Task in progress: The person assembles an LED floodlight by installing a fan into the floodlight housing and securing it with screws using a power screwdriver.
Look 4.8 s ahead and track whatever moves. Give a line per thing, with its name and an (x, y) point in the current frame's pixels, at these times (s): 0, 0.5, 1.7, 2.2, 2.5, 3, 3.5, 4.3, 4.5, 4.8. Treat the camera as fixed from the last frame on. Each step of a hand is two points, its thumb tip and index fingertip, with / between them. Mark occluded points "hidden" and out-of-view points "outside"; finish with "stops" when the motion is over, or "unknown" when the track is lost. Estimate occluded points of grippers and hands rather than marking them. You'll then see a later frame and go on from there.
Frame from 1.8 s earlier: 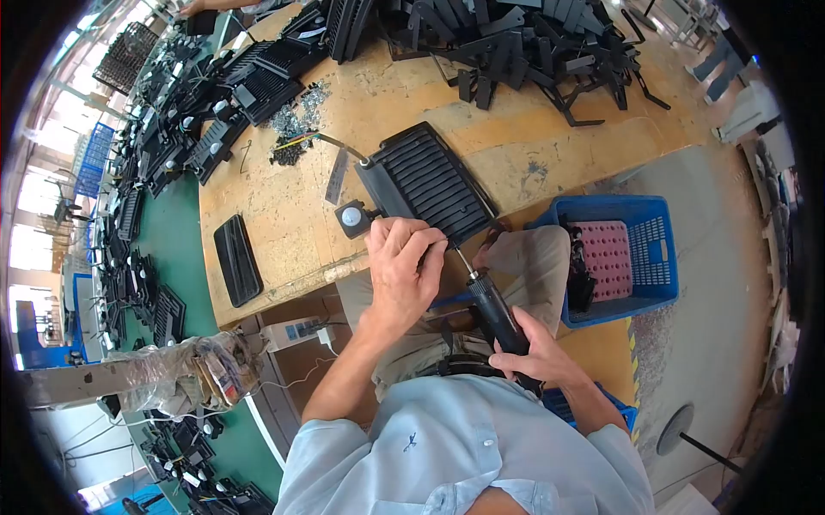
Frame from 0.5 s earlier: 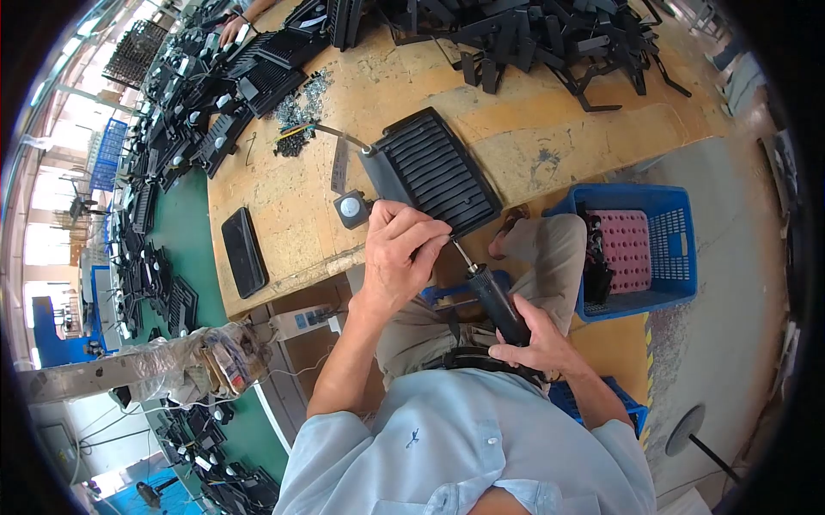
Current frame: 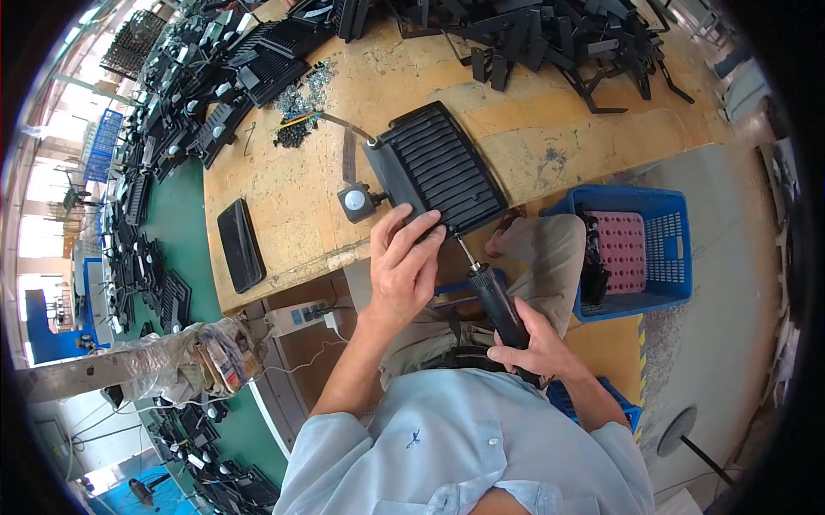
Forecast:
black finned floodlight with sensor: (432, 170) (430, 172) (423, 169) (404, 194) (329, 373) (181, 492) hidden hidden hidden hidden
black power screwdriver: (500, 309) (499, 312) (503, 317) (527, 320) (492, 312) (449, 328) (450, 327) (471, 305) (484, 298) (479, 298)
left hand: (434, 246)/(441, 232) (430, 252)/(441, 235) (422, 259)/(441, 252) (442, 257)/(440, 224) (355, 404)/(326, 372) (205, 500)/(182, 496) (227, 488)/(209, 488) (200, 175)/(191, 174) (206, 152)/(199, 157) (183, 143)/(180, 155)
right hand: (488, 355)/(491, 316) (487, 355)/(492, 320) (488, 359)/(484, 317) (519, 357)/(530, 312) (492, 353)/(495, 309) (460, 356)/(452, 333) (452, 364)/(457, 333) (470, 340)/(474, 313) (479, 333)/(487, 311) (472, 328)/(482, 309)

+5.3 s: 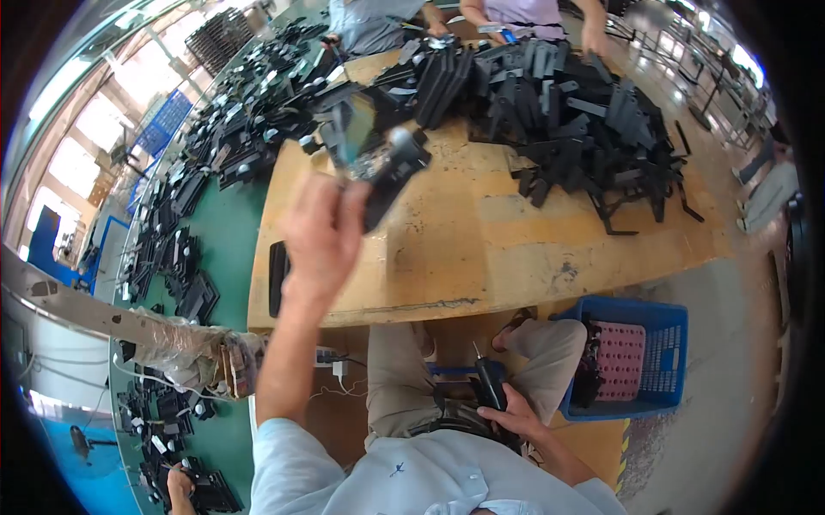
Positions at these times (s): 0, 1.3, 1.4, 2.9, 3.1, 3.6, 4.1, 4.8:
black power screwdriver: (491, 388) (515, 395) (516, 394) (521, 387) (521, 383) (517, 385) (509, 389) (499, 386)
black finned floodlight with sensor: (374, 161) (438, 246) (438, 246) (438, 246) (438, 246) (438, 246) (438, 246) (433, 235)
black metal mounting bracket: hidden hidden hidden (575, 35) (598, 60) (633, 123) (411, 181) (400, 240)
left hand: (356, 183)/(340, 200) (531, 70)/(531, 61) (527, 73)/(517, 64) (587, 51)/(576, 44) (603, 69)/(596, 58) (609, 125)/(606, 126) (468, 211)/(466, 196) (446, 293)/(461, 264)
right hand: (478, 411)/(488, 397) (500, 415)/(512, 405) (501, 414)/(512, 404) (503, 402)/(512, 399) (504, 402)/(514, 397) (504, 403)/(515, 397) (494, 403)/(504, 395) (485, 406)/(497, 396)

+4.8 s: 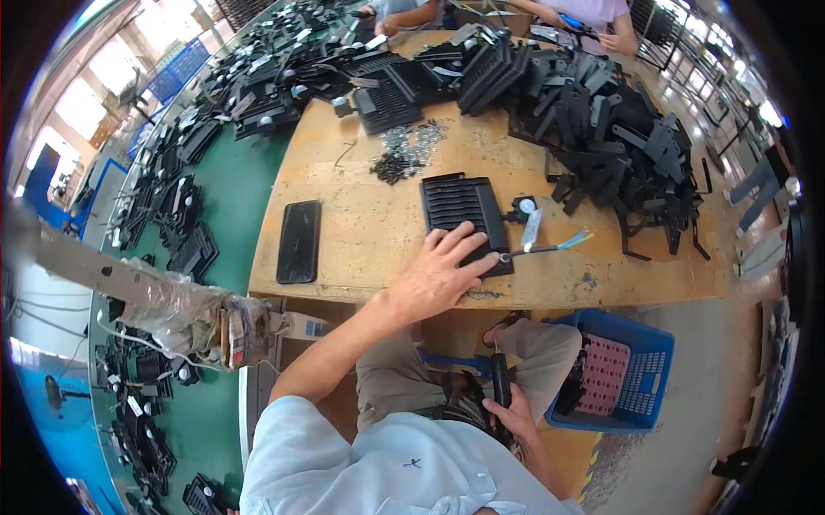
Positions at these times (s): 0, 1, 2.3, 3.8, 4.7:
black power screwdriver: (500, 382) (509, 395) (482, 378) (479, 374) (501, 376)
small screw: hidden hidden (458, 294) (464, 298) (492, 302)
left hand: (474, 284)/(496, 257) (398, 182)/(407, 177) (442, 288)/(451, 283) (456, 298)/(467, 298) (412, 174)/(418, 168)
right hand: (484, 401)/(496, 392) (492, 408)/(500, 398) (461, 425)/(471, 381) (458, 420)/(469, 385) (474, 412)/(494, 381)

